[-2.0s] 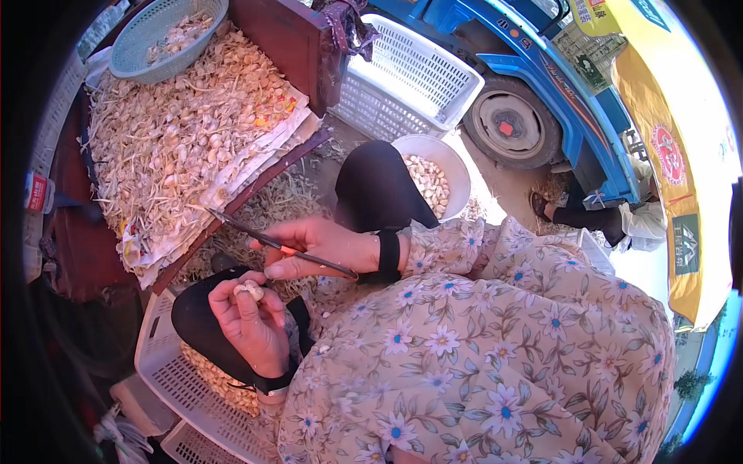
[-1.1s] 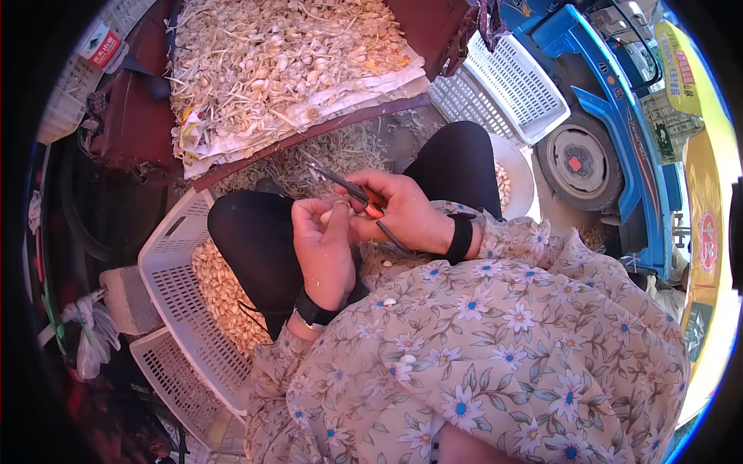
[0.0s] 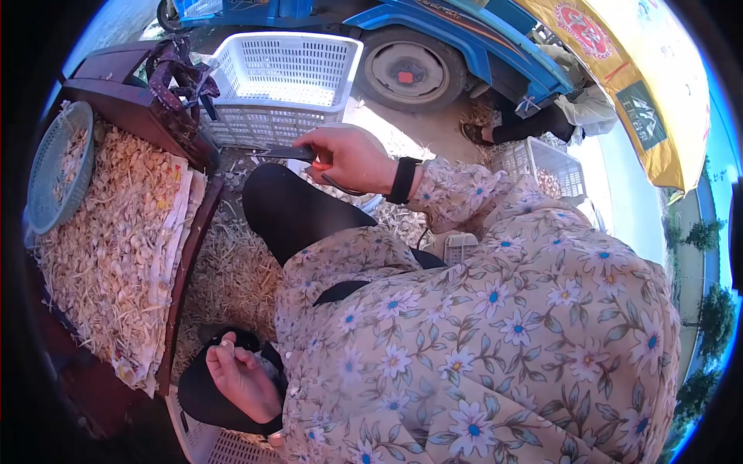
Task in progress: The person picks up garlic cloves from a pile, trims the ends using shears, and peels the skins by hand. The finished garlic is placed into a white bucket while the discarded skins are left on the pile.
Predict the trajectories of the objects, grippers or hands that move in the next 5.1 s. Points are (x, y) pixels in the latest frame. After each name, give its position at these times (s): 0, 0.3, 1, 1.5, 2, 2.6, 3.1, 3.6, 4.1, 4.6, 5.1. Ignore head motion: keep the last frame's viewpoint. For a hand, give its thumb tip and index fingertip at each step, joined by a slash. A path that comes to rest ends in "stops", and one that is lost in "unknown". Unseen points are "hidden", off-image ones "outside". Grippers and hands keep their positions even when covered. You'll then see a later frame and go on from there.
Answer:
orange-handled shears: (309, 154) (272, 207) (143, 239) (148, 255) (149, 250) (145, 244) (144, 258) (144, 260) (161, 286) (153, 288) (181, 335)
garlic clove: hidden hidden hidden hidden hidden hidden hidden (101, 302) (125, 320) (157, 320) (210, 370)
left hand: (215, 349)/(219, 345) (226, 334)/(226, 327) (125, 359)/(116, 349) (122, 317)/(117, 308) (129, 332)/(124, 318) (110, 309)/(110, 305) (115, 301)/(105, 294) (100, 297)/(95, 291) (132, 316)/(121, 314) (165, 320)/(155, 321) (221, 355)/(211, 361)
right hand: (311, 168)/(300, 144) (277, 225)/(261, 202) (146, 256)/(143, 242) (153, 271)/(145, 253) (156, 263)/(150, 252) (152, 256)/(145, 246) (150, 270)/(144, 258) (156, 270)/(148, 253) (169, 307)/(166, 292) (157, 321)/(150, 305) (196, 367)/(185, 353)

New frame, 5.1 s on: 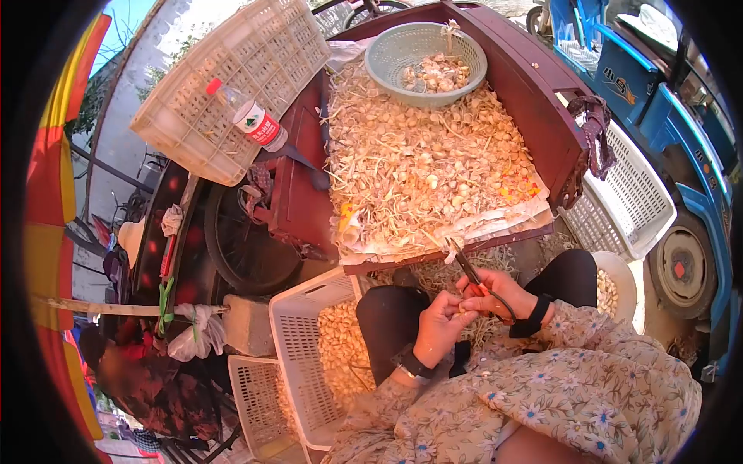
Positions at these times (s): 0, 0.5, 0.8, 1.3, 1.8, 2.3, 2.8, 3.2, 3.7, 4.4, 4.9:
orange-handled shears: (477, 282) (483, 284) (551, 256) (548, 260) (534, 281) (545, 270) (536, 265) (528, 273) (522, 268) (516, 275) (521, 280)
garlic clove: (461, 312) (396, 345) hidden hidden hidden hidden hidden hidden hidden hidden hidden
garlic clove: hidden (470, 303) (532, 276) (531, 277) (512, 304) hidden hidden hidden hidden hidden hidden
garlic clove with dry stem: hidden hidden hidden hidden hidden hidden hidden hidden (444, 226) (472, 268) (479, 288)
left hand: (473, 312)/(462, 307) (401, 344)/(400, 336) (345, 360)/(341, 355) (419, 311)/(415, 297) (517, 305)/(517, 290) (324, 346)/(316, 334) (431, 203)/(427, 192) (419, 193)/(415, 188) (438, 223)/(441, 211) (474, 277)/(479, 257) (483, 290)/(483, 281)
right hand: (466, 305)/(461, 288) (470, 290)/(467, 280) (537, 265)/(530, 256) (539, 268)/(527, 262) (519, 304)/(516, 282) (532, 280)/(528, 268) (525, 275)/(522, 268) (519, 283)/(515, 273) (512, 281)/(511, 266) (515, 289)/(516, 263) (513, 297)/(517, 284)

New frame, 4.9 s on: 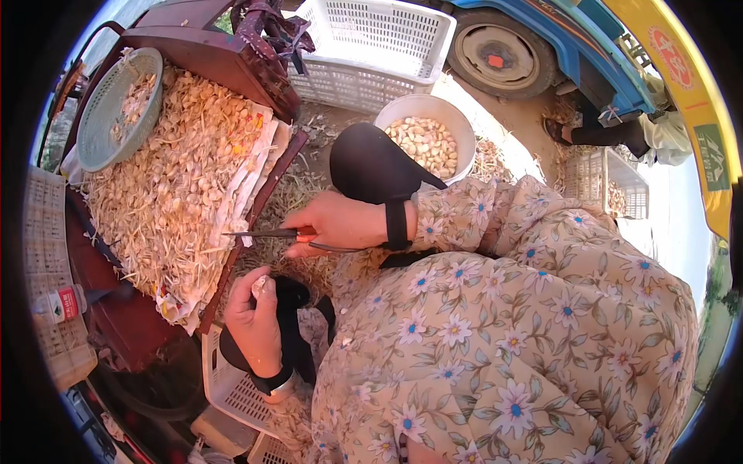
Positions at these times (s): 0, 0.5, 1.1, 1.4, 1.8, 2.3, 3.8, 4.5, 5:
orange-handled shears: (296, 234) (305, 229) (309, 218) (307, 219) (295, 227) (302, 224) (308, 259) (322, 267) (324, 279)
garlic clove: hidden hidden hidden hidden hidden hidden (257, 283) (271, 281) (274, 295)
left hand: (264, 283)/(260, 271) (248, 391)/(243, 396) (219, 368)/(216, 367) (176, 248)/(177, 244) (187, 253)/(187, 248) (183, 252)/(186, 252) (251, 288)/(246, 278) (273, 288)/(265, 285) (276, 299)/(268, 299)
right hand: (300, 261)/(298, 240) (299, 252)/(301, 238) (299, 237)/(295, 227) (303, 241)/(296, 230) (295, 242)/(288, 235) (296, 238)/(292, 228) (323, 278)/(300, 251) (332, 289)/(324, 266) (333, 299)/(334, 275)

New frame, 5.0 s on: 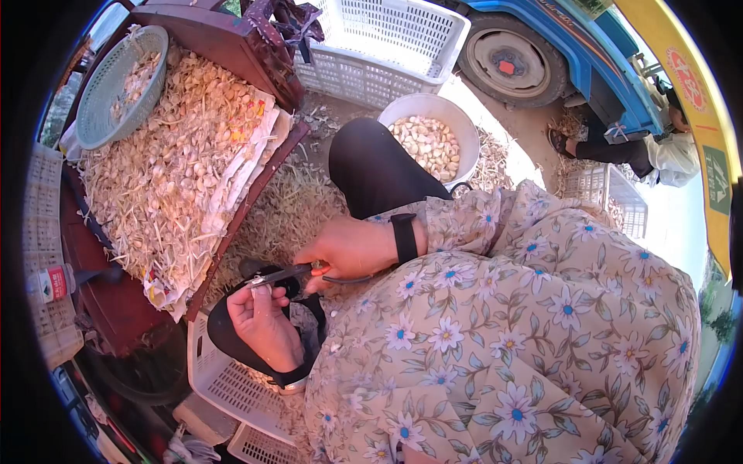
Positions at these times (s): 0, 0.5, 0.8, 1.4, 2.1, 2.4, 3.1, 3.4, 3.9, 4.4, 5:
orange-handled shears: (308, 270) (301, 207) (304, 193) (299, 189) (293, 197) (260, 218) (293, 162) (298, 163) (304, 200) (306, 168) (286, 138)
garlic clove: (257, 283) (238, 351) hidden hidden hidden hidden hidden hidden hidden hidden hidden
garlic piece with loose skin: hidden hidden hidden hidden (183, 223) (251, 250) (240, 277) (245, 258) (257, 220) (279, 218) hidden
left hand: (258, 287)/(251, 287) (235, 348)/(228, 339) (254, 395)/(251, 395) (203, 181)/(203, 158) (176, 224)/(171, 204) (252, 253)/(237, 230) (236, 266)/(231, 253) (270, 228)/(270, 224) (241, 211)/(242, 200) (273, 205)/(271, 200) (307, 203)/(305, 198)
right hand: (315, 292)/(318, 267) (292, 224)/(293, 224) (294, 208)/(295, 209) (291, 204)/(294, 204) (282, 216)/(283, 208) (255, 253)/(244, 224) (285, 186)/(278, 174) (296, 185)/(286, 167) (316, 211)/(298, 188) (305, 191)/(304, 172) (272, 152)/(272, 147)

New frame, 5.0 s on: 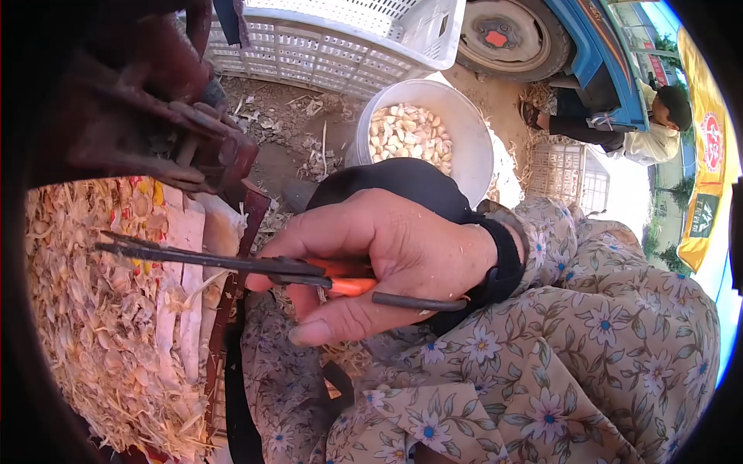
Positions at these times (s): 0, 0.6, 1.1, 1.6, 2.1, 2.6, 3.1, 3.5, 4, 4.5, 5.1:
orange-handled shears: (308, 274) (345, 319) (425, 328) (401, 419) (409, 455) (414, 414) (419, 430) (387, 449) (397, 458) (387, 396) (381, 372)
garlic clove with papery skin: hidden hidden hidden (394, 449) outside (374, 459) outside (363, 462) outside hidden hidden
left hand: (263, 242)/(257, 235) (276, 241)/(268, 234) (376, 345)/(353, 328) (411, 446)/(359, 451) outside/(336, 462) (389, 454)/(370, 449) (377, 460)/(362, 457) (371, 460)/(354, 458) outside outside (146, 355)/(120, 346)
right hand: (311, 350)/(271, 299) (365, 377)/(325, 329) (437, 389)/(400, 327) (414, 454)/(368, 438) (410, 451)/outside (426, 407)/(408, 418) (429, 439)/(425, 415) outside/(357, 453) outside (399, 431)/(359, 408) (392, 410)/(358, 385)

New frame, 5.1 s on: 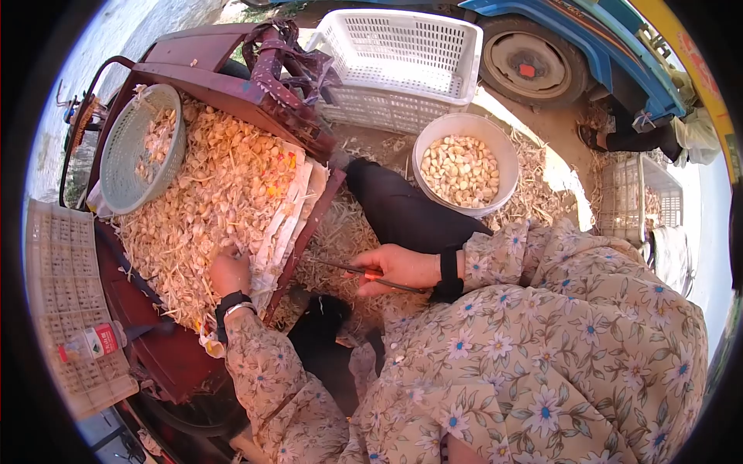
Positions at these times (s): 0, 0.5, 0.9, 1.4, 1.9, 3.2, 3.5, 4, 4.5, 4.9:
orange-handled shears: (363, 271) (369, 267) (363, 244) (351, 265) (362, 269) (352, 255) (356, 259) (342, 254) (315, 280) (335, 303)
garlic clove: hidden hidden (239, 257) (299, 286) (300, 328) hidden hidden hidden hidden hidden
small cluster of garlic cloves: hidden hidden hidden hidden hidden hidden hidden hidden (309, 310) (323, 321)
left hand: (249, 254)/(234, 248) (246, 258)/(236, 250) (245, 257)/(233, 252) (310, 287)/(292, 280) (300, 328)/(293, 335) (223, 275)/(222, 265) (227, 245)/(213, 239) (218, 248)/(227, 260) (284, 298)/(310, 295) (312, 324)/(328, 316)
right hand: (361, 297)/(352, 280) (364, 292)/(353, 275) (363, 274)/(354, 242) (360, 279)/(352, 257) (361, 294)/(366, 271) (354, 276)/(347, 255) (356, 281)/(349, 258) (340, 279)/(336, 256) (317, 314)/(304, 280) (336, 329)/(328, 310)

